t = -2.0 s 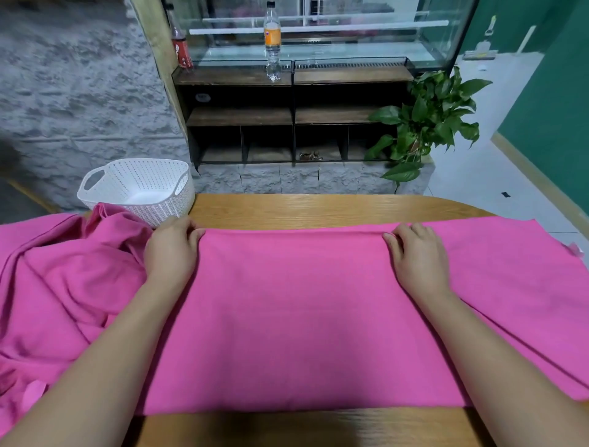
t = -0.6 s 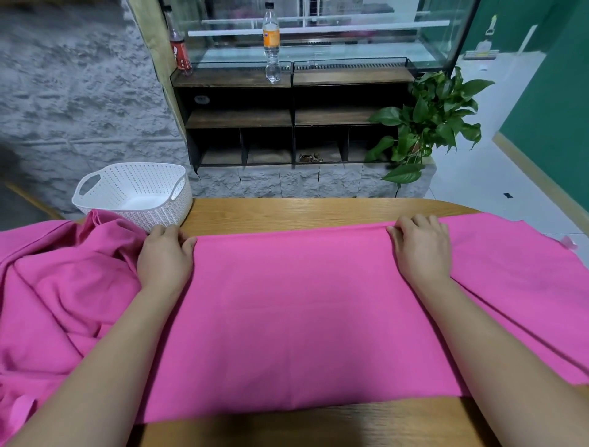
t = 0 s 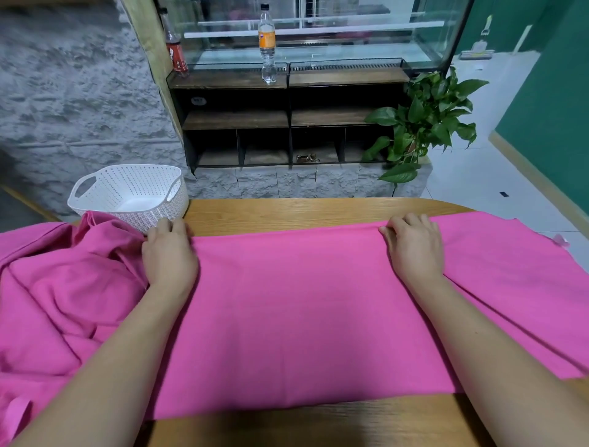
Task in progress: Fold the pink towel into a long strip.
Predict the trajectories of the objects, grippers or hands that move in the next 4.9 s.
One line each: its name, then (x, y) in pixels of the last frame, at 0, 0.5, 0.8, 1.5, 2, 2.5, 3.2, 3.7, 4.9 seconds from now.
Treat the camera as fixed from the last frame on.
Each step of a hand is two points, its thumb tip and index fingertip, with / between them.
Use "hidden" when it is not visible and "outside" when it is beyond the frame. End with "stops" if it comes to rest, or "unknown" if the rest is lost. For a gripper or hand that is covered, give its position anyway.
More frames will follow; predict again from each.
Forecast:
pink towel: (345, 307) (350, 301) (358, 305) (360, 332) (362, 335) (376, 332) (369, 323) (370, 322) (393, 333)
left hand: (181, 248)/(181, 239) (324, 227)/(324, 222) (338, 238)/(337, 237) (335, 258)/(336, 255) (344, 258)/(337, 255) (417, 264)/(416, 252) (409, 246)/(398, 249) (394, 243)/(386, 245) (414, 269)/(405, 265)
right hand: (387, 228)/(397, 235) (386, 229)/(396, 236) (388, 232)/(397, 237) (421, 289)/(425, 281) (548, 303)/(543, 287) outside (557, 238)/(553, 246) (555, 231)/(564, 246) (503, 300)/(508, 271)

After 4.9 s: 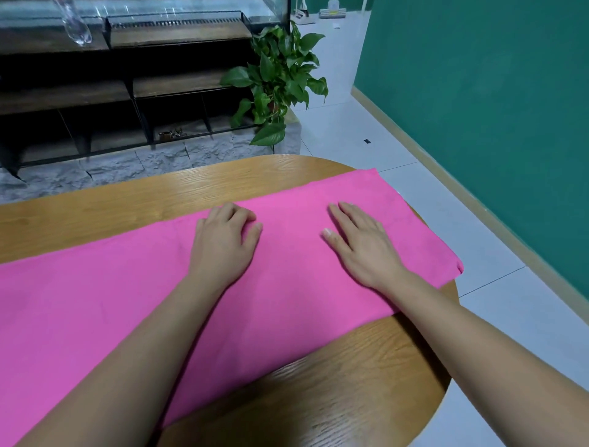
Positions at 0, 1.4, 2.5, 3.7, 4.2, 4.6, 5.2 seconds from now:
pink towel: (248, 290) (230, 298) (225, 293) (219, 297) (205, 313) stops
left hand: (256, 224)/(251, 223) (250, 231)/(247, 222) (49, 272)/(42, 248) (17, 347)/(12, 310) (105, 384)/(109, 324) (130, 428)/(130, 357) outside/(160, 389)
right hand: (328, 231)/(334, 205) (342, 192)/(361, 176) (207, 232)/(219, 207) (213, 238)/(224, 211) (185, 355)/(185, 304) (180, 421)/(167, 349) (189, 435)/(178, 385)

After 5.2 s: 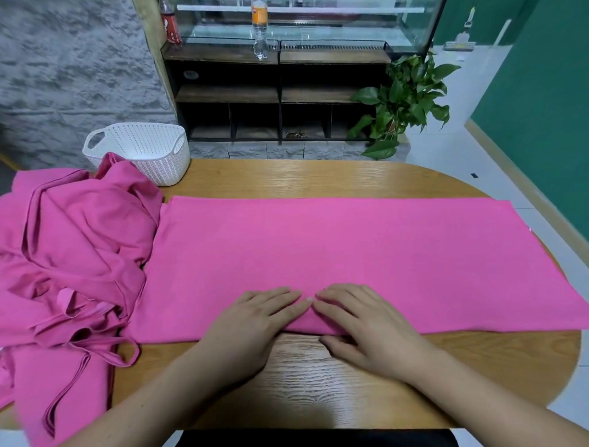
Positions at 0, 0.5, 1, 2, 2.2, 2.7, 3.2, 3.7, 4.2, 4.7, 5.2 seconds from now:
pink towel: (347, 261) (347, 260) (349, 245) (346, 230) (351, 240) (346, 241) (349, 237) (350, 237) (348, 238) (349, 240) (340, 241)
left hand: (273, 332)/(305, 300) (224, 327)/(259, 286) (225, 270)/(230, 260) (236, 205)/(228, 204) (236, 218)/(234, 216) (198, 214)/(192, 216) (193, 209)/(189, 211) (194, 209)/(188, 209) (301, 205)/(295, 204) (376, 208)/(371, 206) (373, 208)/(370, 208)
right hand: (324, 337)/(318, 302) (388, 318)/(364, 294) (394, 267)/(396, 265) (369, 205)/(376, 207) (379, 214)/(384, 214) (380, 209)/(384, 212) (382, 204)/(392, 211) (380, 206)/(390, 211) (380, 206)/(391, 211) (381, 206)/(391, 211) (430, 213)/(445, 217)

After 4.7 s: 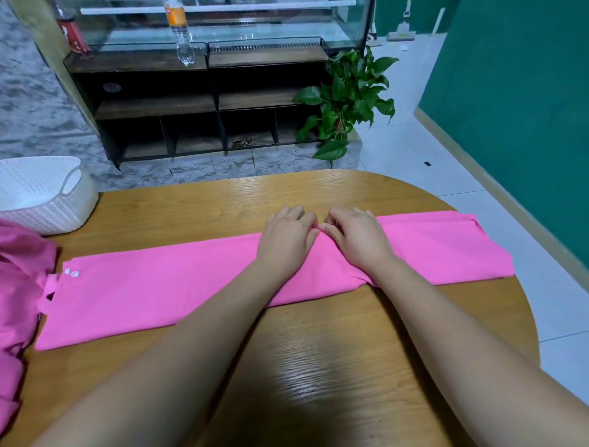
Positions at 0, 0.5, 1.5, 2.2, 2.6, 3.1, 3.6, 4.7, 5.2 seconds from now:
pink towel: (294, 265) (286, 267) (279, 268) (281, 268) (282, 268) (283, 268) (281, 267) (235, 245) (219, 258)
left hand: (316, 229)/(311, 227) (314, 229)/(311, 229) (313, 228)/(309, 229) (313, 226)/(308, 227) (311, 226)/(309, 230) (310, 228)/(307, 229) (281, 259)/(284, 243) (218, 273)/(227, 268) (245, 296)/(243, 269)
right hand: (322, 225)/(334, 229) (375, 228)/(391, 229) (458, 201)/(465, 196) (460, 208)/(459, 195) (346, 252)/(346, 222) (430, 229)/(438, 206) (349, 240)/(358, 215) (274, 215)/(286, 195) (275, 223)/(285, 203)

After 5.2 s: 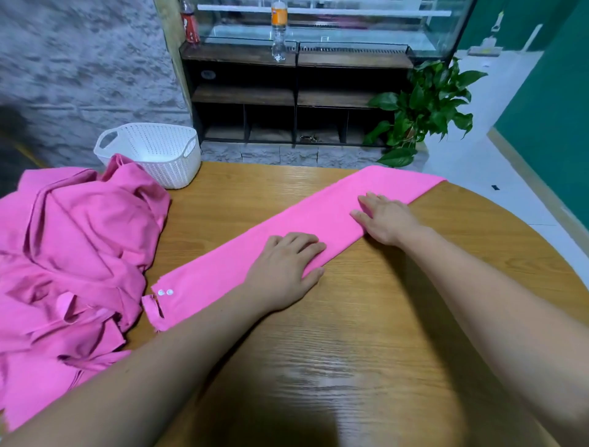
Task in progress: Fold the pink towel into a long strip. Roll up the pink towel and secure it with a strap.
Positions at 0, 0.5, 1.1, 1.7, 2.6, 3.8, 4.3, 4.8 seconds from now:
pink towel: (299, 232) (317, 245) (354, 266) (350, 259) (369, 258) (342, 220) (346, 227) (343, 220)
left hand: (322, 267)/(320, 245) (329, 281)/(337, 260) (287, 238)/(298, 223) (302, 230)/(301, 212) (299, 222)/(295, 206) (319, 289)/(320, 275) (327, 305)/(326, 291) (320, 280)/(316, 277)
right hand: (353, 211)/(362, 196) (379, 237)/(395, 221) (371, 287)/(404, 295) (348, 268)/(335, 241) (332, 211)/(341, 192) (328, 208)/(330, 201) (338, 286)/(335, 270) (353, 282)/(348, 272)

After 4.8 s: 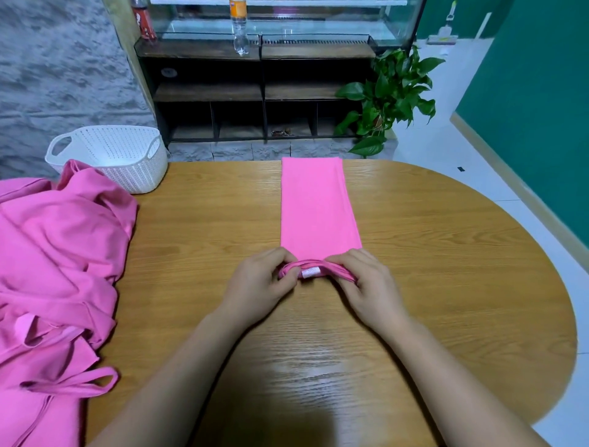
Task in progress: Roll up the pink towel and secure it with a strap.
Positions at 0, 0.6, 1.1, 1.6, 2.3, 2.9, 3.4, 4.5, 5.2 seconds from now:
left hand: (300, 271)/(295, 269) (289, 265)/(293, 259) (289, 275)/(296, 273) (299, 271)/(296, 268) (292, 255)/(291, 254) (287, 278)/(293, 262) (290, 263)/(292, 252) (287, 258)/(289, 240) (278, 249)/(281, 252)
right hand: (332, 270)/(326, 261) (342, 266)/(338, 253) (339, 285)/(335, 276) (334, 275)/(335, 270) (336, 256)/(340, 248) (332, 275)/(336, 264) (334, 260)/(341, 258) (338, 257)/(343, 246) (342, 253)/(348, 248)

